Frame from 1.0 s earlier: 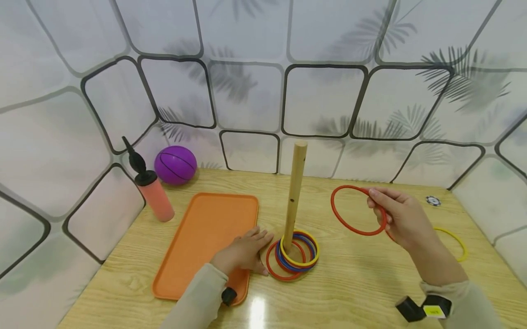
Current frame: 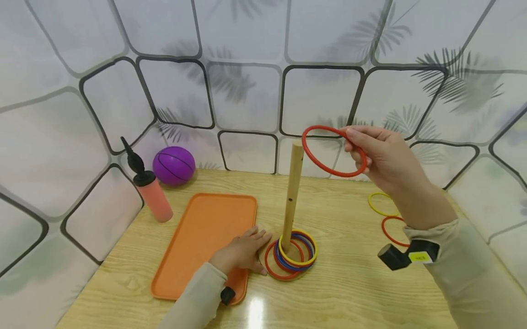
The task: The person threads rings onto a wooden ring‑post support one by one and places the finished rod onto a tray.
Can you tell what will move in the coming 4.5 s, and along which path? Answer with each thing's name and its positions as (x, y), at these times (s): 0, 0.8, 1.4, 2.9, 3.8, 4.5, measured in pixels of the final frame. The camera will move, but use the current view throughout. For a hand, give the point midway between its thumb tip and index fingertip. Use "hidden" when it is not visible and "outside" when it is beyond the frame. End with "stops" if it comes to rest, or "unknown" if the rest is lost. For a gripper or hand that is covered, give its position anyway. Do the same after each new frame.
red plastic ring: (333, 151) (312, 163) (308, 185) (300, 244) (299, 248) (299, 248)
right hand: (344, 134) (325, 144) (318, 168) (311, 228) (345, 240) (378, 230)

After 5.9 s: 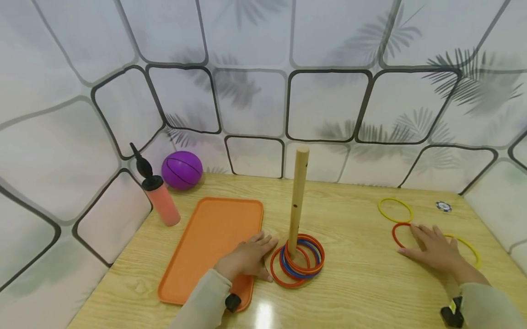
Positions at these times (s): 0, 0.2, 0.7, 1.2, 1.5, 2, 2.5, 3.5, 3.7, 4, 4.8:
red plastic ring: (412, 238) (411, 238) (411, 243) (407, 243) (400, 233) (389, 193) (364, 154) (319, 181) (318, 193) (314, 212) (308, 249)
right hand: (405, 234) (404, 235) (405, 239) (400, 241) (392, 231) (385, 190) (363, 150) (320, 173) (319, 186) (315, 205) (307, 240)

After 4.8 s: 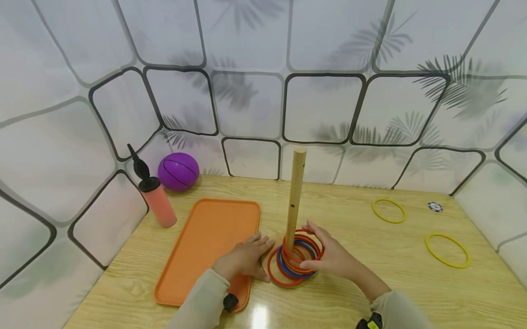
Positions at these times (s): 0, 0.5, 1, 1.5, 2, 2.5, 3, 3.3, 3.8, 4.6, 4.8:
yellow plastic ring: (448, 250) (448, 250) (448, 250) (448, 250) (447, 250) (446, 249) (436, 246) (426, 235) (394, 203) (363, 156) (352, 154)
right hand: (303, 240) (306, 245) (339, 241) (392, 236) (437, 237) (444, 240) (432, 238) (417, 227) (392, 197) (366, 151) (354, 146)

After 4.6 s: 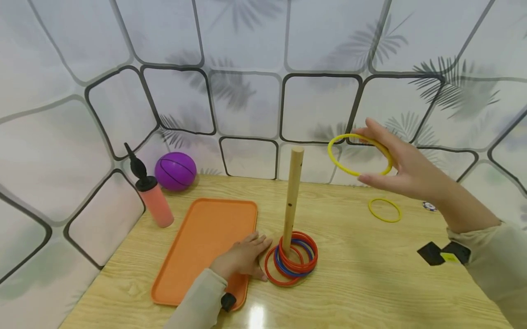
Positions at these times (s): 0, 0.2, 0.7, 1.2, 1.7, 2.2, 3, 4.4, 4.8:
yellow plastic ring: (360, 155) (349, 153) (320, 156) (315, 177) (309, 201) (304, 223) (301, 244) (299, 251) (299, 251)
right hand: (362, 150) (351, 146) (320, 147) (316, 169) (309, 194) (304, 216) (300, 236) (357, 231) (373, 224)

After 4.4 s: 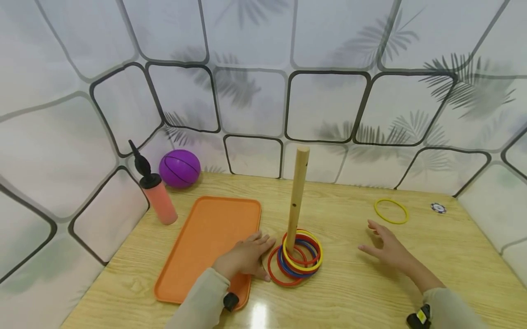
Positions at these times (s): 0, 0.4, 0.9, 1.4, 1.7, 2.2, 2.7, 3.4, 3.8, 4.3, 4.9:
yellow plastic ring: (391, 211) (391, 211) (391, 211) (390, 210) (388, 212) (390, 217) (388, 225) (383, 221) (371, 204) (364, 174) (333, 150)
right hand: (363, 232) (379, 226) (391, 222) (390, 208) (387, 207) (389, 213) (381, 222) (376, 215) (367, 198) (363, 168) (333, 143)

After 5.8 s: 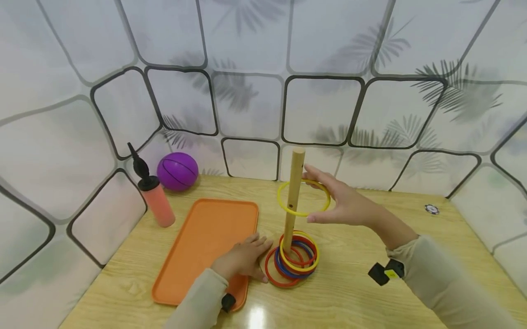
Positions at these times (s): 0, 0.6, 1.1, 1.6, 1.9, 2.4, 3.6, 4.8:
red plastic ring: (299, 250) (299, 250) (299, 250) (299, 250) (299, 250) (298, 254) (346, 264) hidden
yellow plastic ring: (300, 251) (300, 251) (300, 251) (300, 251) (300, 251) (299, 252) (346, 263) hidden
yellow plastic ring: (304, 197) (302, 230) (301, 246) (299, 246) (299, 246) (299, 248) (346, 256) hidden
wooden ring post with round base: (291, 207) (291, 207) (291, 207) (291, 207) (291, 207) (293, 208) (354, 209) hidden
right hand: (305, 189) (301, 222) (301, 240) (314, 250) (318, 244) (298, 235) (338, 233) unknown

